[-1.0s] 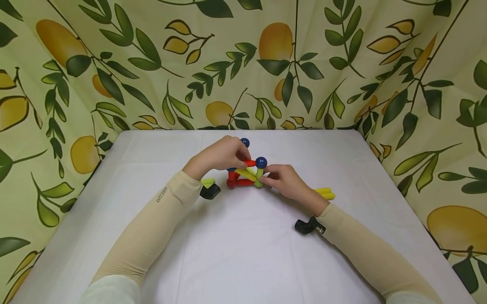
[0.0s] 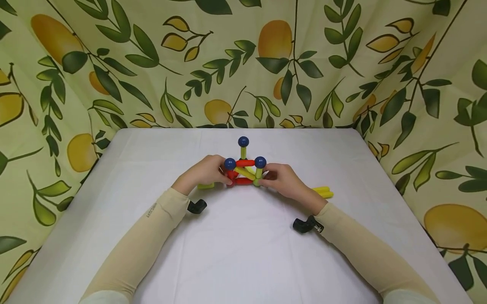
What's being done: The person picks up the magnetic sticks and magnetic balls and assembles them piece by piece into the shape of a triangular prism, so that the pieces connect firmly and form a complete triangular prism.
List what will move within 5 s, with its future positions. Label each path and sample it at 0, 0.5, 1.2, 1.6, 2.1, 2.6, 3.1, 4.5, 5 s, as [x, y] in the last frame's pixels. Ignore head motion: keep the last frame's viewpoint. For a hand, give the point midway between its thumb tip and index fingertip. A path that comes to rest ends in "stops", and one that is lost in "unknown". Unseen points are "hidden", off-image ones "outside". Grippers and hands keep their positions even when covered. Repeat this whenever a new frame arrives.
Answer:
short red magnetic stick: [245, 163] [245, 164] [245, 163] [242, 161] [241, 158] [239, 156] [239, 155] stops
left hand: [233, 180] [233, 180] [233, 178] [230, 172] [235, 164] [239, 160] [241, 159] [234, 180] [233, 179]
right hand: [261, 181] [259, 181] [260, 179] [258, 185] [251, 189] [241, 191] [238, 191] [313, 183] [315, 190]

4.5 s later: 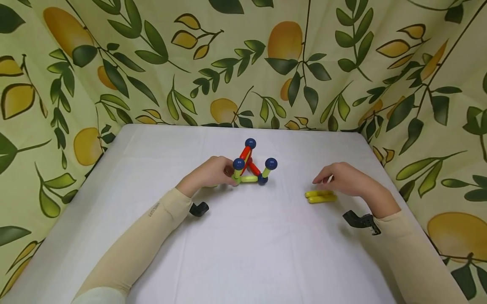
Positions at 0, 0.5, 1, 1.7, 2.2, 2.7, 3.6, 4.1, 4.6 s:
long yellow magnetic stick: [319, 193] [318, 193] [314, 192] [310, 189] [300, 164] [282, 142] [254, 157] [251, 166] [250, 168]
right hand: [319, 186] [320, 193] [317, 193] [313, 190] [303, 166] [286, 145] [254, 158] [252, 168] [253, 171]

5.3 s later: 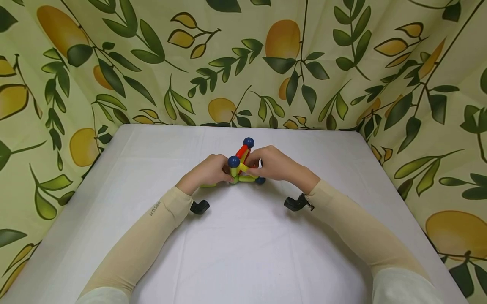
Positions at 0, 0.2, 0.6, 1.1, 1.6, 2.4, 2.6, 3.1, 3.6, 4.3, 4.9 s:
short lime green magnetic stick: hidden hidden hidden [207, 179] [207, 179] [207, 175] [209, 169] [227, 150] [247, 152] [251, 160] [251, 161]
left hand: [235, 178] [235, 178] [235, 179] [224, 164] [210, 176] [209, 176] [210, 171] [227, 152] [248, 155] [253, 162] [252, 162]
right hand: [248, 173] [247, 173] [245, 173] [265, 154] [268, 176] [264, 178] stops

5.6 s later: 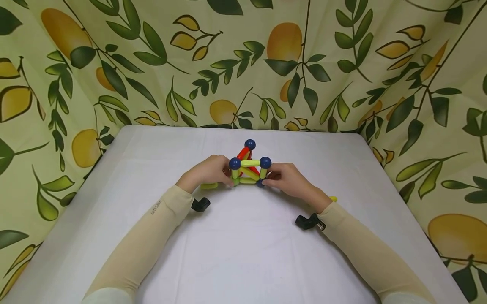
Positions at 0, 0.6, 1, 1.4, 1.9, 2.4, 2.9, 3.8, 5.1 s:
short red magnetic stick: [243, 154] [245, 152] [248, 151] [251, 152] [252, 153] stops
long yellow magnetic stick: [333, 198] [333, 198] [333, 198] [333, 198] [333, 198] [333, 198] [333, 198] [333, 198] [312, 195]
short lime green magnetic stick: [250, 163] [248, 162] [246, 160] [243, 160] [240, 158] stops
left hand: [234, 182] [234, 177] [234, 170] [236, 166] [238, 162] [240, 160] [242, 159] [234, 183] [233, 181]
right hand: [264, 181] [263, 184] [259, 188] [254, 193] [244, 195] [240, 194] [240, 194] [318, 187] [318, 198]

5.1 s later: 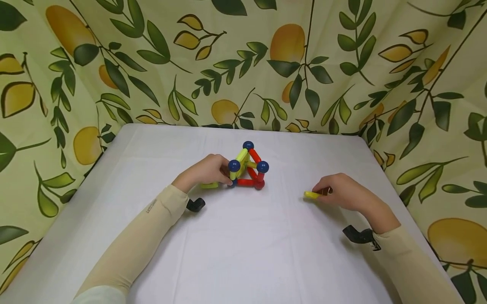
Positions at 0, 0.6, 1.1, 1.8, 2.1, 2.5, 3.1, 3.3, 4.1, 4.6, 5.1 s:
long yellow magnetic stick: [316, 196] [285, 162] [263, 147] [246, 157] [247, 164] [248, 169] [245, 173] [245, 173] [248, 174] stops
left hand: [234, 181] [234, 180] [234, 181] [234, 181] [234, 181] [234, 181] [233, 181] [233, 181] [233, 183] [225, 179] [210, 186]
right hand: [319, 199] [288, 165] [265, 147] [244, 153] [245, 159] [247, 166] [245, 171] [244, 172] [252, 162] [277, 169] [269, 181]

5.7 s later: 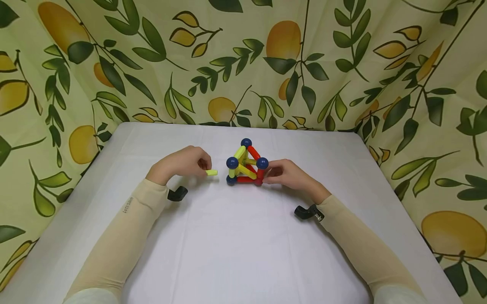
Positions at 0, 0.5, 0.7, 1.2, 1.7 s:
short lime green magnetic stick: [209, 172] [229, 151] [244, 154] [249, 161] [249, 163]
left hand: [207, 175] [229, 154] [242, 156] [249, 163] [250, 165]

